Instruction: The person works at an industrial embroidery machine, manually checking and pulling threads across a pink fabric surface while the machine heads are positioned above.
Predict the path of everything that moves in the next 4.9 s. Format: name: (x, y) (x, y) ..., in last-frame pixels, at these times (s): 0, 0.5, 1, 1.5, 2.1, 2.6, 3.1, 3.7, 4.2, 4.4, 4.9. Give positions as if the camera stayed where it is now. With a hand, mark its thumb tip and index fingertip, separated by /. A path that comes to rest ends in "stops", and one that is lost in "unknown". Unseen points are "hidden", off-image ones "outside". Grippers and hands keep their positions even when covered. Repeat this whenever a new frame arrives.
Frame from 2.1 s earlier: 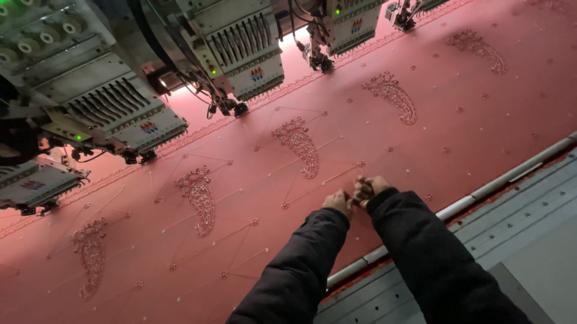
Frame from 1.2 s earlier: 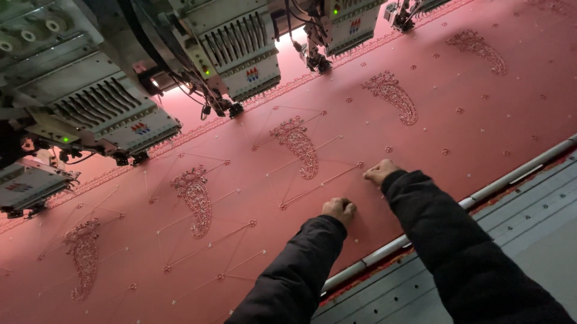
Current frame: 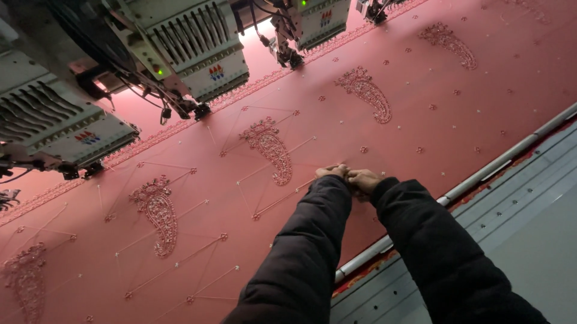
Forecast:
bunch of loose pink threads: (346, 177) (352, 194) (343, 159) (327, 150) (330, 153) (331, 160) (349, 169) (315, 165) stops
left hand: (346, 168)/(344, 168) (350, 179)/(349, 179) (315, 156)/(321, 157) (326, 145)/(326, 148) (327, 141)/(328, 142) (325, 152)/(329, 148) (283, 161)/(285, 157) (299, 168)/(299, 170) (260, 164)/(264, 153) (257, 162)/(256, 154) (270, 159)/(267, 154)
right hand: (349, 181)/(345, 179) (358, 197)/(351, 198) (338, 156)/(339, 155) (327, 151)/(330, 152) (335, 156)/(329, 151) (338, 165)/(326, 165) (357, 168)/(349, 169) (310, 171)/(319, 164) (313, 166)/(311, 165) (313, 163)/(310, 167) (321, 163)/(315, 169)

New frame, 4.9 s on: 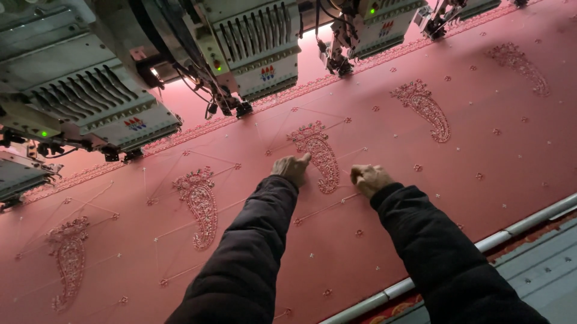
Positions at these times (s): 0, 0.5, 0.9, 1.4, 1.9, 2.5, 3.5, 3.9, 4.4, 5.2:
bunch of loose pink threads: (354, 177) (352, 178) (404, 182) (360, 189) (356, 184) (359, 191) (376, 219) (354, 197) (339, 191) (329, 201)
left hand: (307, 166)/(304, 160) (299, 167)/(297, 161) (328, 198)/(325, 193) (360, 205)/(346, 194) (353, 201)/(348, 193) (363, 198)/(357, 196) (362, 223)/(361, 219) (335, 220)/(324, 208) (327, 209)/(318, 204) (327, 217)/(322, 211)
right hand: (360, 178)/(352, 183) (359, 179)/(347, 180) (409, 169)/(394, 173) (361, 204)/(360, 184) (359, 196)/(360, 186) (361, 198)/(352, 194) (377, 226)/(374, 232) (364, 195)/(356, 193) (344, 194)/(332, 183) (339, 213)/(335, 205)

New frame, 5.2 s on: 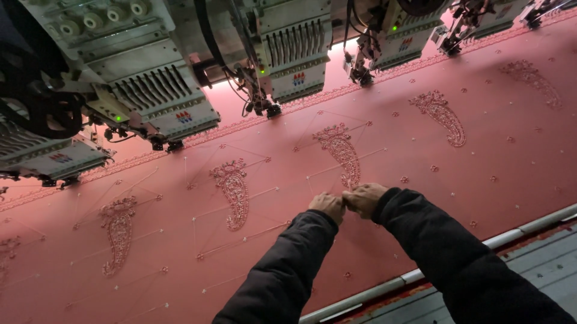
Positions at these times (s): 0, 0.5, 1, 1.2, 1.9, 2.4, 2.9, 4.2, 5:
bunch of loose pink threads: (345, 197) (345, 204) (373, 228) (378, 217) (331, 197) (337, 194) (336, 191) (332, 190) (343, 193)
left hand: (343, 212)/(339, 207) (335, 213)/(341, 210) (362, 241)/(365, 236) (353, 219)/(354, 217) (313, 211)/(306, 200) (317, 209)/(314, 200) (322, 204)/(322, 202) (327, 197)/(330, 199) (340, 199)/(340, 202)
right hand: (354, 209)/(351, 201) (356, 206)/(349, 211) (385, 234)/(373, 236) (392, 217)/(379, 218) (326, 203)/(323, 197) (336, 190)/(333, 193) (335, 191)/(330, 189) (329, 178)/(330, 182) (347, 178)/(341, 174)

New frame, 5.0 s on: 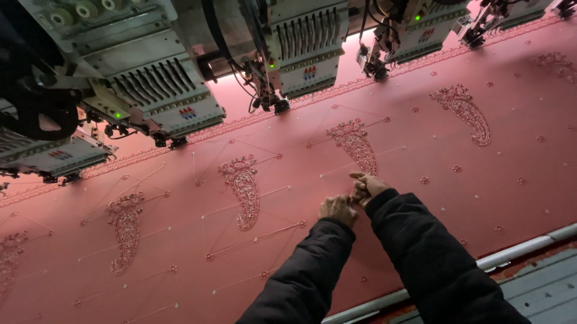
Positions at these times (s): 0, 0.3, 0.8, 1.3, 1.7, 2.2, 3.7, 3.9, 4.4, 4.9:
bunch of loose pink threads: (353, 194) (354, 202) (360, 203) (325, 185) (329, 182) (327, 184) (381, 168) (374, 181) (403, 169) (392, 154)
left hand: (351, 201)/(350, 204) (351, 218)/(348, 218) (340, 215)/(340, 216) (309, 198)/(314, 197) (316, 188)/(318, 186) (313, 188)/(318, 187) (361, 176)/(362, 176) (363, 183)/(360, 185) (363, 167)/(370, 166) (380, 134)/(385, 134)
right hand: (358, 178)/(351, 173) (357, 192)/(351, 188) (366, 195)/(360, 192) (317, 194)/(323, 193) (327, 188)/(332, 188) (330, 188)/(321, 189) (386, 169)/(376, 166) (376, 186)/(369, 183) (400, 163)/(397, 168) (388, 137)/(394, 135)

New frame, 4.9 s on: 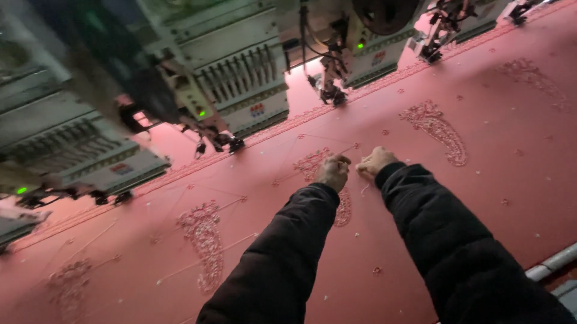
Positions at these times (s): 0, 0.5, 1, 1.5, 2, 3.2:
bunch of loose pink threads: (363, 183) (371, 173) (370, 170) (344, 209) (327, 173) (321, 191)
left hand: (346, 165)/(352, 164) (364, 160)/(366, 161) (361, 164)/(368, 165) (332, 204)/(339, 206) (311, 188)/(295, 175) (313, 193)/(314, 185)
right hand: (357, 165)/(363, 162) (363, 167)/(370, 168) (373, 175)/(368, 180) (354, 212)/(345, 215) (320, 181)/(323, 169) (314, 196)/(314, 188)

